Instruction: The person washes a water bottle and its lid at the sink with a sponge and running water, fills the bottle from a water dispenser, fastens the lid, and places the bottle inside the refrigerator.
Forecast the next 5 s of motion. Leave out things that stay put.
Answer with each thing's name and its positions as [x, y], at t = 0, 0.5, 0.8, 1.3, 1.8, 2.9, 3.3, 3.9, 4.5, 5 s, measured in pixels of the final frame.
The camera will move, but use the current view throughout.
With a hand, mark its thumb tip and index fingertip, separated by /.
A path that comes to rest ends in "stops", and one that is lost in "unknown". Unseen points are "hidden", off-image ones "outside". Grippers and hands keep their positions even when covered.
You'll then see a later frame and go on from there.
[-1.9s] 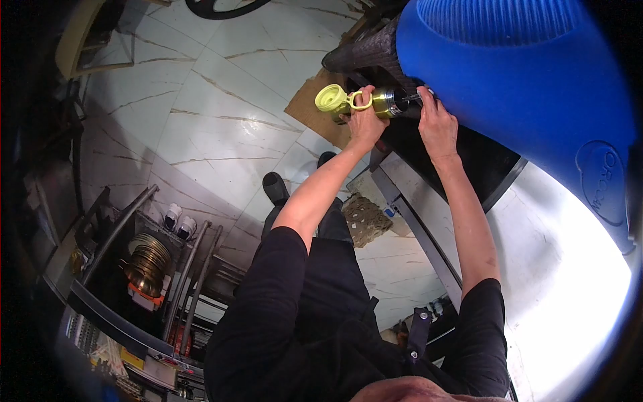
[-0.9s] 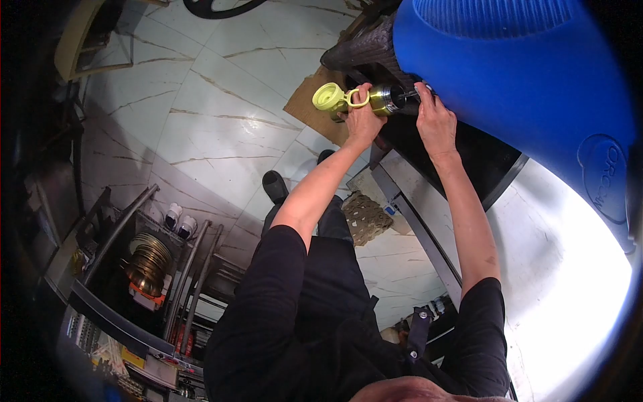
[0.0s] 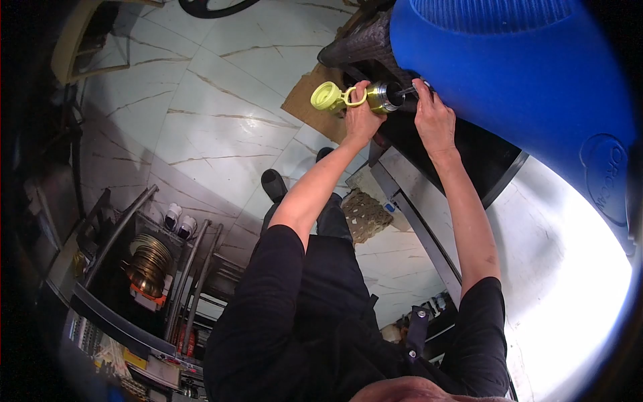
green metal water bottle: [364, 99] [365, 99] [366, 100] [367, 97] [371, 95] [381, 109] [381, 268] outside outside outside
lime green bottle lid with loop: [327, 96] [327, 97] [327, 97] [327, 95] [329, 93] [327, 99] [282, 281] hidden hidden hidden
left hand: [383, 114]/[369, 84] [383, 114]/[370, 84] [384, 114]/[370, 83] [386, 110]/[369, 82] [384, 109]/[371, 80] [388, 126]/[375, 92] [396, 317]/[392, 279] unknown
right hand: [423, 98]/[418, 79] [422, 97]/[417, 79] [423, 97]/[417, 79] [423, 98]/[418, 80] [423, 98]/[417, 80] [397, 188]/[410, 166] [347, 254]/[379, 223] [290, 396]/outside unknown

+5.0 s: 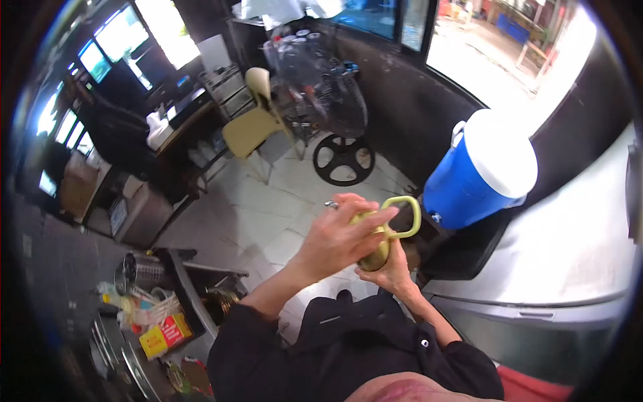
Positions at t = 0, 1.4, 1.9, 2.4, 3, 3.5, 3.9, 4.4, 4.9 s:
green metal water bottle: [374, 255] [353, 252] [343, 260] [334, 255] [356, 222] [344, 224] [343, 227] [334, 217] [341, 207]
lime green bottle lid with loop: [372, 223] [310, 226] [314, 221] [316, 239] [339, 224] [332, 222] [330, 223] [318, 214] [322, 200]
black plastic cup: hidden hidden hidden hidden [406, 234] [406, 234] [405, 240] [399, 215] [470, 127]
left hand: [381, 237]/[391, 214] [334, 224]/[318, 209] [335, 233]/[323, 218] [336, 270]/[328, 227] [362, 233]/[355, 223] [348, 232]/[336, 218] [346, 233]/[333, 219] [339, 225]/[327, 209] [346, 214]/[333, 198]
right hand: [359, 270]/[380, 226] [336, 270]/[358, 224] [332, 288]/[348, 237] [332, 280]/[343, 239] [396, 247]/[395, 245] [407, 242]/[406, 244] [405, 250]/[408, 250] [405, 232]/[408, 227] [488, 141]/[480, 136]

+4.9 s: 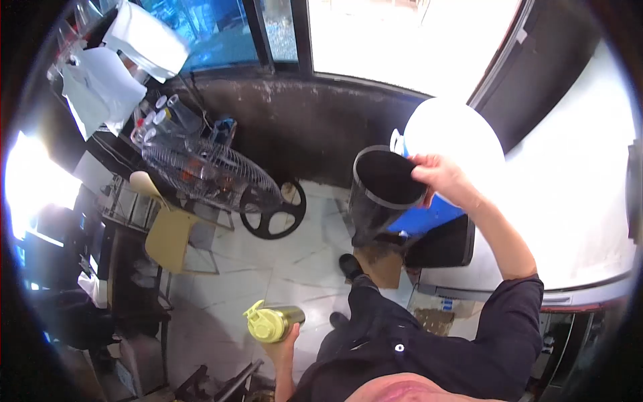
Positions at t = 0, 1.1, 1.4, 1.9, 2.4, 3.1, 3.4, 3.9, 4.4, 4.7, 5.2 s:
green metal water bottle: [286, 319] [281, 243] [283, 270] [281, 314] [299, 335] [317, 310] [317, 316] [319, 308] [324, 301] [325, 302] [329, 299]
lime green bottle lid with loop: [265, 324] [264, 236] [253, 272] [263, 316] [289, 341] [307, 319] [306, 326] [309, 318] [315, 310] [317, 310] [321, 307]
black plastic cup: [383, 191] [440, 75] [440, 28] [402, 38] [348, 287] [371, 251] [366, 259] [371, 248] stops
left hand: [295, 323]/[273, 313] [298, 239]/[275, 234] [287, 272]/[257, 269] [293, 317]/[274, 311] [310, 339]/[290, 332] [326, 314]/[307, 307] [327, 321]/[306, 316] [329, 313]/[308, 306] [334, 307]/[314, 299] [335, 308]/[314, 300] [339, 305]/[319, 296]
right hand: [412, 176]/[398, 169] [437, 63]/[438, 66] [416, 23]/[419, 22] [429, 46]/[426, 44] [365, 288]/[365, 282] [377, 258]/[378, 258] [374, 258]/[377, 260] [376, 251]/[382, 249] [376, 253]/[378, 251] [375, 251]/[378, 248] [376, 244]/[380, 243]

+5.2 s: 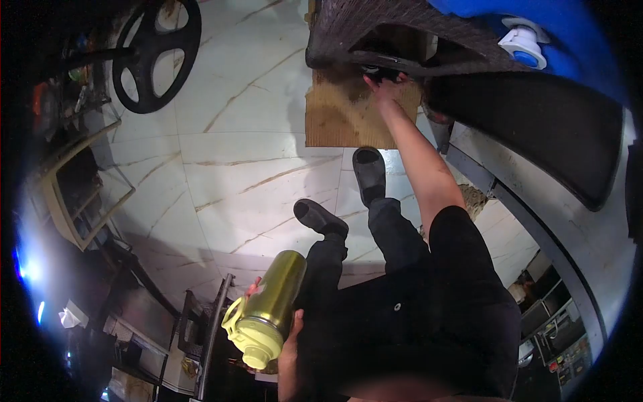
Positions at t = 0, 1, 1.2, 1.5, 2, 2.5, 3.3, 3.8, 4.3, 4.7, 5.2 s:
green metal water bottle: [275, 292] outside outside hidden outside hidden hidden hidden hidden hidden hidden
lime green bottle lid with loop: [256, 342] outside hidden hidden hidden hidden hidden hidden hidden hidden hidden
glass refrigerator door: [548, 241] [548, 241] [548, 241] [548, 241] [548, 241] [548, 241] hidden hidden [566, 377] [560, 377] [558, 374]
left hand: [305, 310]/[249, 291] outside unknown
right hand: [389, 71]/[397, 69] outside/[353, 401] outside unknown

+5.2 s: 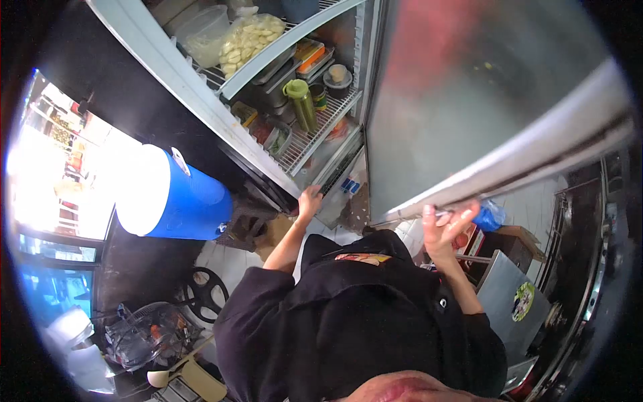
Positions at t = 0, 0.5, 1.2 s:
glass refrigerator door: [477, 111] [270, 61] [270, 61]
left hand: [319, 194]/[316, 187] [293, 254]/[293, 255] [411, 144]/[409, 143]
right hand: [428, 209]/[470, 191] [439, 199]/[457, 183] [513, 164]/[520, 157]

